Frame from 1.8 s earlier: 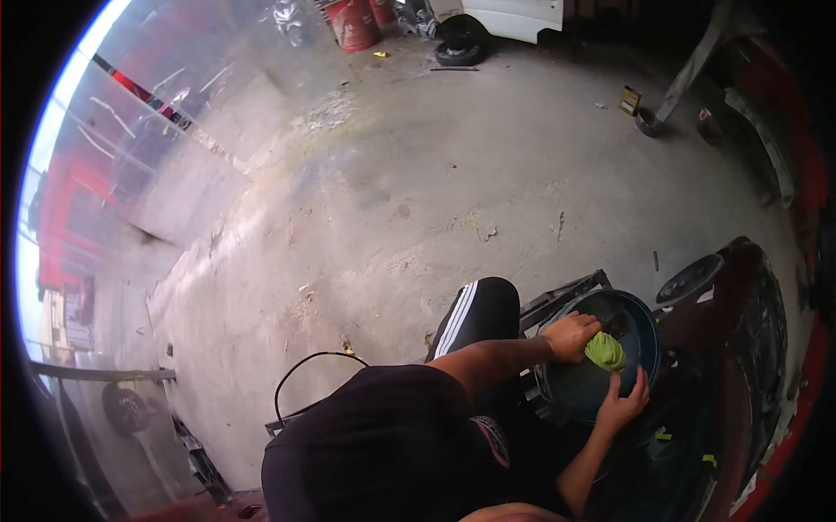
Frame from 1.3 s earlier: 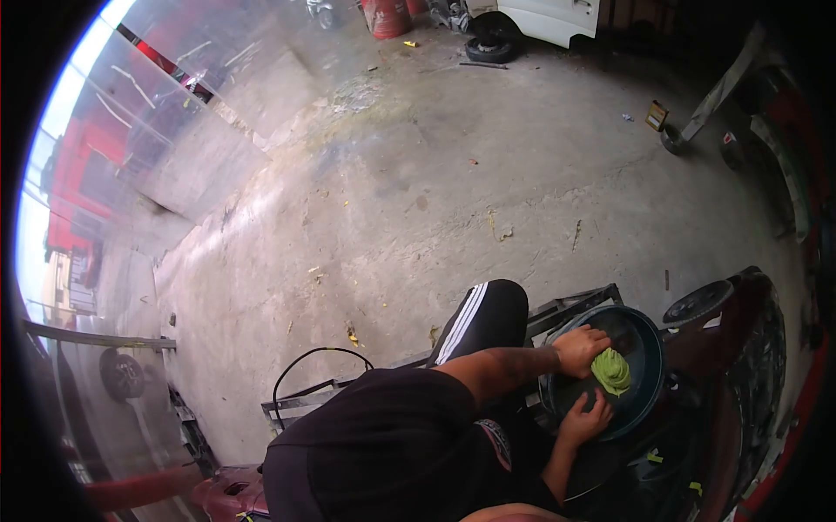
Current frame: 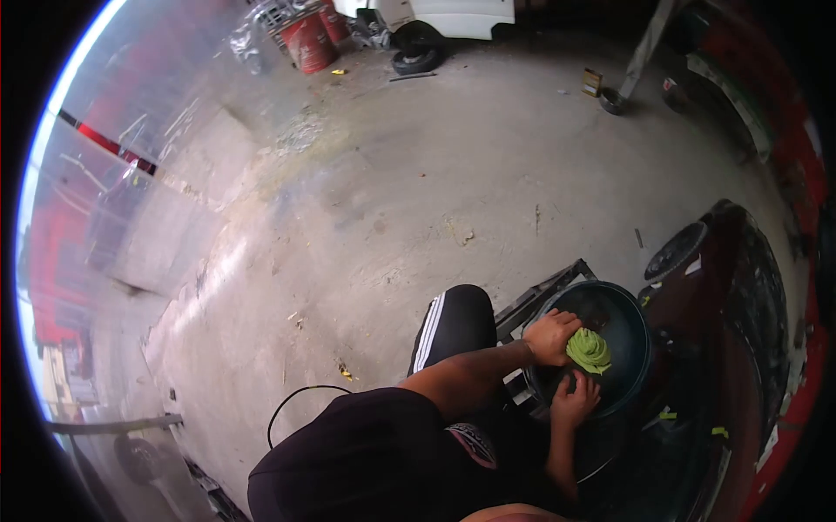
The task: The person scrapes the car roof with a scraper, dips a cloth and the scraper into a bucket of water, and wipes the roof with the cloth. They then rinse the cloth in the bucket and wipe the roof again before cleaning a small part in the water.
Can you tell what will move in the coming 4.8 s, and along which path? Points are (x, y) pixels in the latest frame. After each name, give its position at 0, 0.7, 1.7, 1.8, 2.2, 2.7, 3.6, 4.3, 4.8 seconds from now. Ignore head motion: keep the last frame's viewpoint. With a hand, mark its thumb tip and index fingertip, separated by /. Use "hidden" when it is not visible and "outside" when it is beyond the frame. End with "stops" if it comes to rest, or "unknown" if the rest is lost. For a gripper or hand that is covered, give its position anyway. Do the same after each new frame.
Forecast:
green cloth: (588, 350) (574, 342) (537, 271) (525, 267) (519, 383) (619, 461) outside outside hidden
small black scraper: (572, 382) (580, 373) hidden hidden hidden hidden outside outside hidden
left hand: (576, 354)/(579, 331) (568, 351)/(573, 331) (501, 297)/(491, 268) (491, 296)/(484, 263) (527, 385)/(505, 333) (629, 494)/(593, 431) outside outside unknown
right hand: (568, 379)/(575, 374) (572, 379)/(581, 373) outside outside outside outside outside outside outside

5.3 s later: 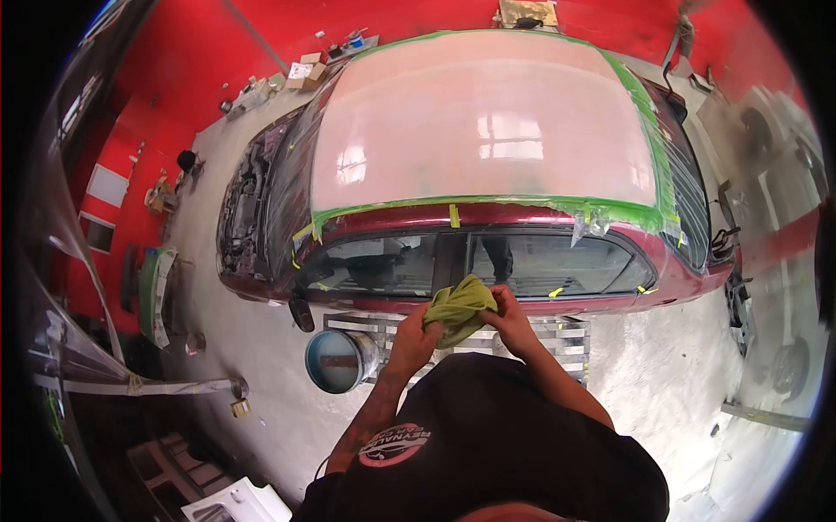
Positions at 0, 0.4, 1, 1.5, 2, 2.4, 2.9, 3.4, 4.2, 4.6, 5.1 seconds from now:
green cloth: (458, 309) (453, 299) (435, 302) (496, 285) (470, 285) (589, 273) (660, 190) (626, 172) (346, 181) (320, 186) (491, 126)
left hand: (441, 323)/(439, 307) (414, 313)/(419, 305) (389, 287)/(376, 269) (459, 325)/(456, 290) (437, 237)/(463, 226) (600, 309)/(607, 283) (491, 311)/(476, 293) (433, 496)/(422, 499) (401, 207)/(397, 208) (407, 207)/(402, 197) (405, 205)/(396, 208)
right hand: (480, 313)/(481, 294) (508, 300)/(508, 276) (499, 304)/(502, 318) (471, 311)/(481, 312) (511, 299)/(489, 273) (598, 273)/(572, 265) (661, 190)/(676, 187) (622, 181)/(630, 165) (352, 196)/(338, 185) (319, 196)/(308, 185) (490, 137)/(491, 115)

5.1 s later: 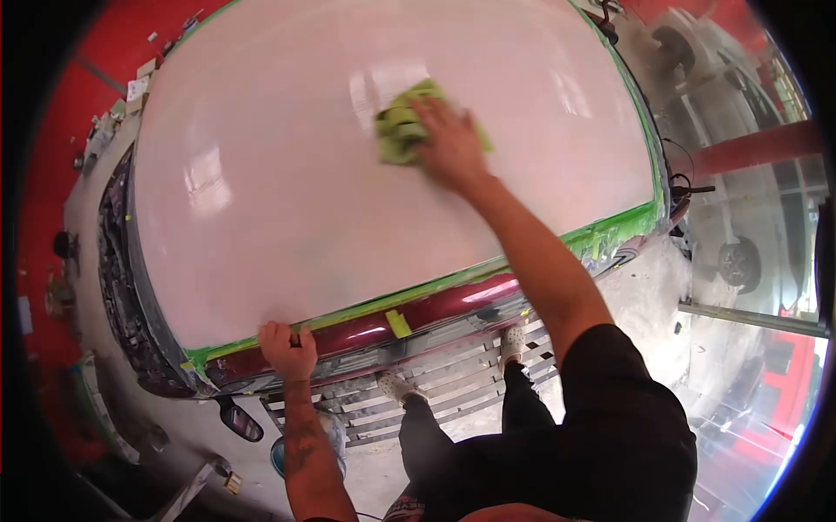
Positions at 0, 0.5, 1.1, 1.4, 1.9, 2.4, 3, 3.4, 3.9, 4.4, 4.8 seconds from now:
green cloth: (418, 124) (639, 137) (262, 129) (158, 279) (221, 116) (587, 58) (545, 21) (321, 25) (139, 171) (148, 292) (192, 381)
left hand: (303, 328)/(294, 344) (274, 314)/(281, 332) (292, 317)/(293, 332) (297, 314)/(287, 309) (288, 323)/(292, 335) (266, 322)/(273, 338) (270, 325)/(280, 340) (289, 321)/(294, 336) (276, 319)/(279, 335) (275, 323)/(283, 336) (305, 325)/(295, 315)
right hand: (418, 147)/(415, 102) (638, 136)/(652, 136) (250, 149)/(247, 113) (161, 295)/(151, 286) (223, 125)/(211, 118) (594, 69)/(597, 54) (532, 15)/outside (303, 36)/(303, 9) (140, 178)/(127, 163) (158, 292)/(141, 293) (204, 380)/(185, 380)

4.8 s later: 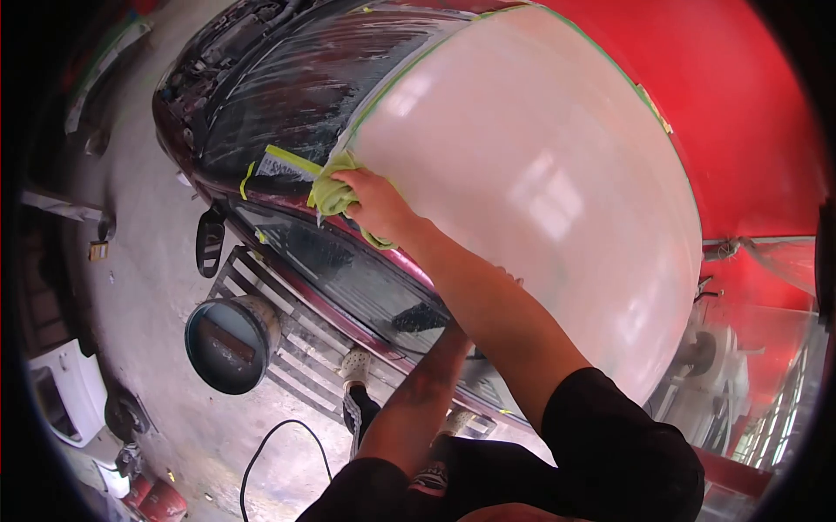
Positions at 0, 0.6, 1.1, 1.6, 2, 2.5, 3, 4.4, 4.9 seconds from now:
green cloth: (340, 191) (384, 165) (404, 171) (587, 335) (575, 367) (567, 340) (663, 278) (495, 474) (524, 474)
left hand: (515, 299)/(510, 284) (387, 386)/(385, 381) (415, 368)/(419, 360) (594, 409)/(599, 405) (610, 402)/(610, 399) (604, 403)/(605, 398) (600, 405)/(603, 397) unknown
right hand: (352, 208)/(334, 179) (365, 173)/(392, 131) (459, 241)/(462, 215) (623, 389)/(636, 377) (632, 401)/(642, 389) (649, 375)/(656, 364) (685, 311)/(691, 312) (537, 499)/(532, 496) (557, 494)/(553, 489)

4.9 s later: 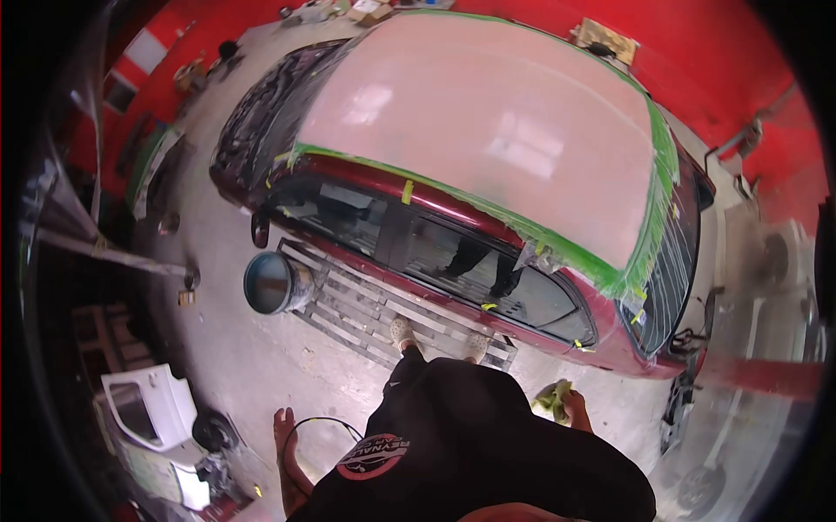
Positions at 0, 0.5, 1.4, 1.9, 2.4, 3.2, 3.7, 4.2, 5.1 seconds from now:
green cloth: (554, 399) (495, 307) (268, 275) stops
left hand: (288, 409)/(281, 410) (309, 457)/(312, 460) (284, 464)/(287, 468) (247, 354)/(242, 351) (313, 365)/(318, 361) (295, 379)/(304, 369) (287, 399)/(296, 390) (292, 338)/(290, 335) (311, 374)/(304, 348)
right hand: (563, 394)/(561, 392) (468, 310)/(467, 306) (439, 307)/(450, 305) (450, 269)/(458, 270) (477, 301)/(483, 306) (464, 293)/(470, 295) (469, 289)/(474, 294) (465, 290)/(470, 294) (462, 289)/(467, 289)

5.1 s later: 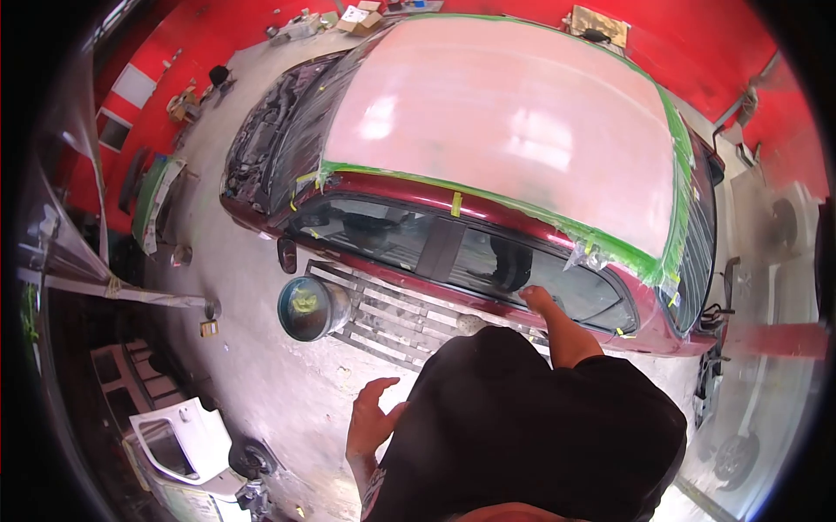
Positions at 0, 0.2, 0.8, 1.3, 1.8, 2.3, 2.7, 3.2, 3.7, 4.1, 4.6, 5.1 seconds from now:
small black scraper: hidden hidden (389, 433) (374, 450) hidden hidden hidden hidden hidden hidden hidden hidden
left hand: (403, 407)/(394, 383) (402, 419)/(397, 404) (401, 437)/(407, 424) (376, 451)/(374, 449) (381, 392)/(379, 390) (396, 389)/(392, 383) (384, 411)/(377, 405) (395, 439)/(397, 440) (349, 456)/(353, 457) (377, 449)/(384, 454) (366, 450)/(372, 454) (391, 493)/(403, 497)
right hand: (517, 295)/(521, 294) (515, 296)/(520, 294) (516, 299)/(520, 298) (514, 297)/(516, 296) (494, 307)/(498, 300) (425, 356)/(422, 357) (427, 301)/(424, 305) (380, 308)/(374, 293) (307, 344)/(300, 333) (317, 355)/(307, 346) (319, 344)/(311, 333) (311, 331)/(313, 322)

